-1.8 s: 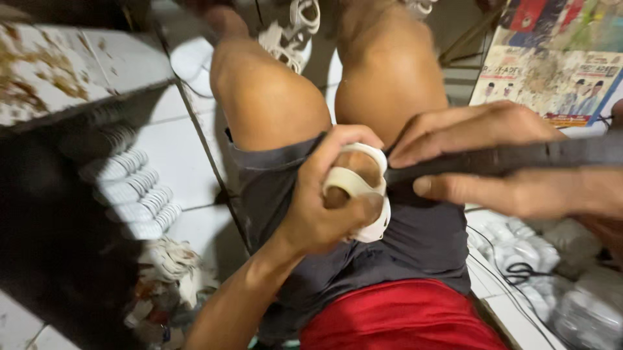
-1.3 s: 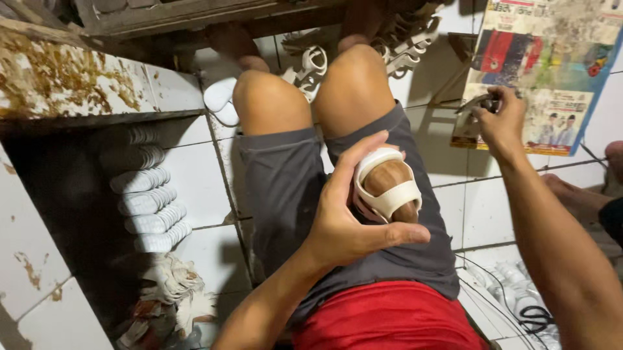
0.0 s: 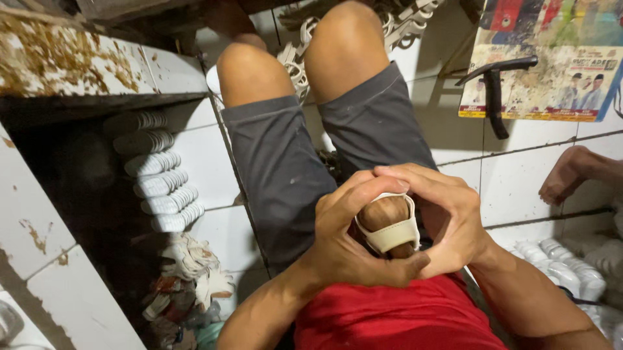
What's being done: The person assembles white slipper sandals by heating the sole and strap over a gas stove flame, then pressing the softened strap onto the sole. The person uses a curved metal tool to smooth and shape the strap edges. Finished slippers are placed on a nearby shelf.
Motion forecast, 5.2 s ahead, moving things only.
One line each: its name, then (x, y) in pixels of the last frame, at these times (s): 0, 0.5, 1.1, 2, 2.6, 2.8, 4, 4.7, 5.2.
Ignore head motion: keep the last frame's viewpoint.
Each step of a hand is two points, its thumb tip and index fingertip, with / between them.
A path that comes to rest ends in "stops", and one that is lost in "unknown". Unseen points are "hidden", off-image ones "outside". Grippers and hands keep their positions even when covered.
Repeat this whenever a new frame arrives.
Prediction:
white sandal on wooden last: (388, 224) (327, 115) (336, 59) (356, 167) (350, 186) (357, 192) (368, 206) (345, 211) (364, 218)
left hand: (424, 252)/(402, 184) (316, 80)/(342, 65) (341, 95)/(330, 30) (377, 197)/(319, 127) (355, 200)/(307, 172) (354, 222)/(303, 172) (364, 241)/(342, 177) (334, 263)/(329, 157) (388, 257)/(363, 185)
right hand: (398, 264)/(384, 167) (356, 159)/(341, 157) (337, 74)/(325, 24) (376, 185)/(403, 161) (375, 199)/(393, 185) (387, 208)/(390, 198) (404, 254)/(410, 146) (363, 275)/(361, 147) (380, 264)/(361, 158)

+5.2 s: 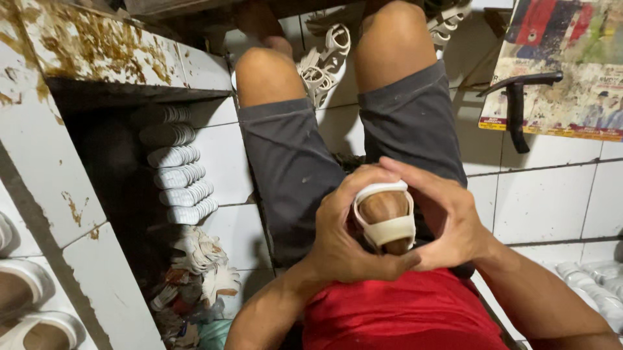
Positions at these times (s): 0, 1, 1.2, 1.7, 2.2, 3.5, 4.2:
white sandal on wooden last: (386, 218) (336, 166) (335, 167) (337, 168) (381, 175) outside outside
left hand: (408, 257)/(387, 184) (341, 176)/(317, 127) (340, 173)/(320, 132) (324, 184)/(309, 125) (403, 198)/(346, 146) outside outside
right hand: (399, 263)/(386, 159) (393, 179)/(370, 149) (391, 184)/(373, 158) (390, 229)/(377, 147) (401, 240)/(394, 152) (383, 57)/(380, 23) (390, 49)/(393, 31)

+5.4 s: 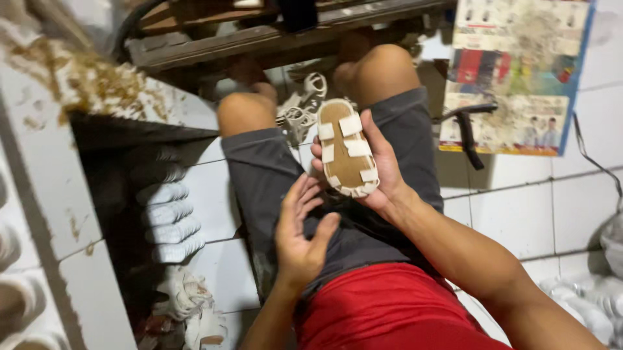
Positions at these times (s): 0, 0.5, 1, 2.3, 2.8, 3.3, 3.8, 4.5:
white sandal upper on wooden last: (347, 148) (354, 141) (331, 243) (326, 220) (335, 180) (345, 133) (387, 38) (372, 29)
left hand: (336, 217)/(302, 173) (372, 188)/(321, 138) (238, 131)/(232, 117) (258, 138)/(260, 133) (245, 128)/(232, 107) (245, 133)/(230, 117) (248, 145)/(233, 133) (202, 139)/(213, 124)
right hand: (368, 114)/(324, 126) (385, 107)/(335, 121) (348, 260)/(320, 221) outside (312, 211)/(298, 194) (371, 99)/(335, 118) outside/(367, 2) outside/(350, 1)

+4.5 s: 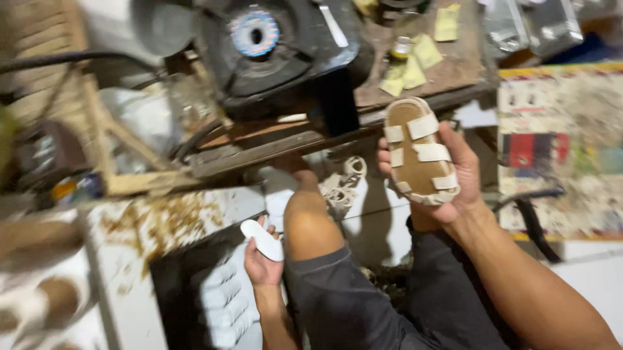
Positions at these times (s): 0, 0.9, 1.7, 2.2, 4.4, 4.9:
white sandal upper on wooden last: (420, 152) (400, 140) (398, 142) (395, 143) (239, 20) (256, 24)
white rubber sole: (263, 240) outside (225, 8) outside (338, 155) (320, 148)
left hand: (252, 235)/(260, 214) (224, 17)/outside (227, 14)/outside (223, 23)/outside (337, 144)/(339, 118) (307, 135)/(309, 113)
right hand: (450, 122)/(394, 126) (418, 115)/(380, 116) (413, 111)/(380, 108) (414, 111)/(378, 113) (246, 29)/(251, 19) (248, 29)/(250, 23)

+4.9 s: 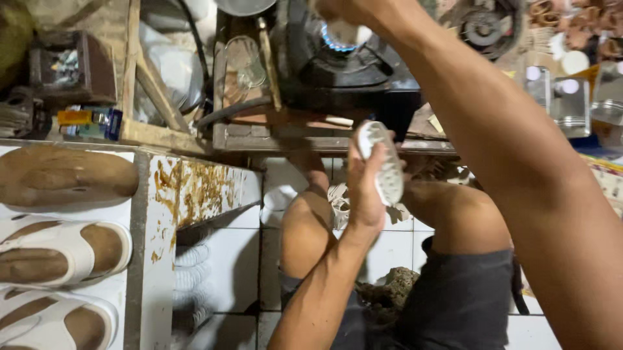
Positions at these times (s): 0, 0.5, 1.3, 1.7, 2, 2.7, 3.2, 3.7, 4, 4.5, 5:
white sandal upper on wooden last: (343, 21) (481, 232) (432, 316) (423, 306) (429, 318) (428, 342) outside outside outside outside outside
white rubber sole: (381, 162) (380, 215) (405, 287) (400, 280) (405, 287) (404, 307) (408, 325) (406, 335) (404, 336) (403, 339) outside
left hand: (380, 147)/(376, 125) (346, 194)/(375, 164) (389, 310)/(395, 262) (384, 304)/(390, 261) (390, 307)/(397, 264) (383, 329)/(396, 284) (386, 349)/(401, 305) outside/(400, 318) outside/(397, 321) outside/(398, 325) outside/(406, 349)
right hand: (335, 23)/(336, 17) (524, 220)/(469, 197) (408, 346)/(452, 293) (402, 336)/(440, 286) (403, 338)/(448, 293) outside/(450, 321) outside/(455, 345) outside outside outside/(443, 345) outside/(439, 349)

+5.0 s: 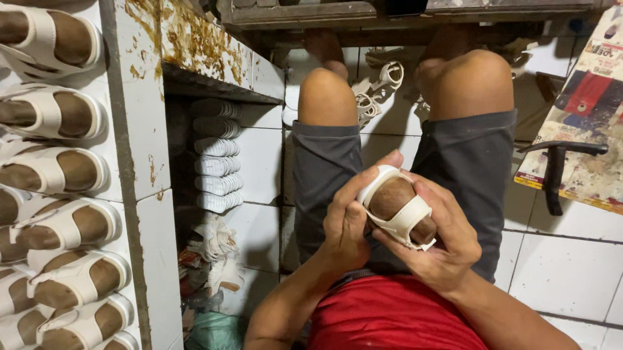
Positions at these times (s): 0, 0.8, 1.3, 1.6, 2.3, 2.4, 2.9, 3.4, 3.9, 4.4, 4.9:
white sandal upper on wooden last: (401, 209) (447, 240) (472, 233) (461, 249) (422, 294) (423, 299) (421, 283) (417, 278) (412, 276) stops
white rubber sole: (376, 181) (433, 203) (448, 218) (440, 224) (417, 254) (409, 253) (416, 246) (413, 243) (409, 241) (408, 237) (405, 243)
left hand: (355, 207)/(374, 172) (396, 237)/(422, 197) (407, 261)/(434, 210) (412, 277)/(434, 215) (403, 244)/(413, 234) (401, 239)/(409, 229) (391, 248)/(417, 240) (388, 251)/(410, 241) (384, 246)/(406, 238) (381, 246)/(404, 240) (407, 286)/(409, 244)
right hand: (375, 232)/(415, 183) (427, 264)/(422, 250) (459, 277)/(436, 263) (504, 262)/(508, 207) (435, 302)/(441, 263) (435, 307)/(441, 267) (434, 283)/(441, 248) (425, 276)/(436, 244) (421, 276)/(428, 242) (417, 271)/(427, 238) (418, 271)/(435, 220)

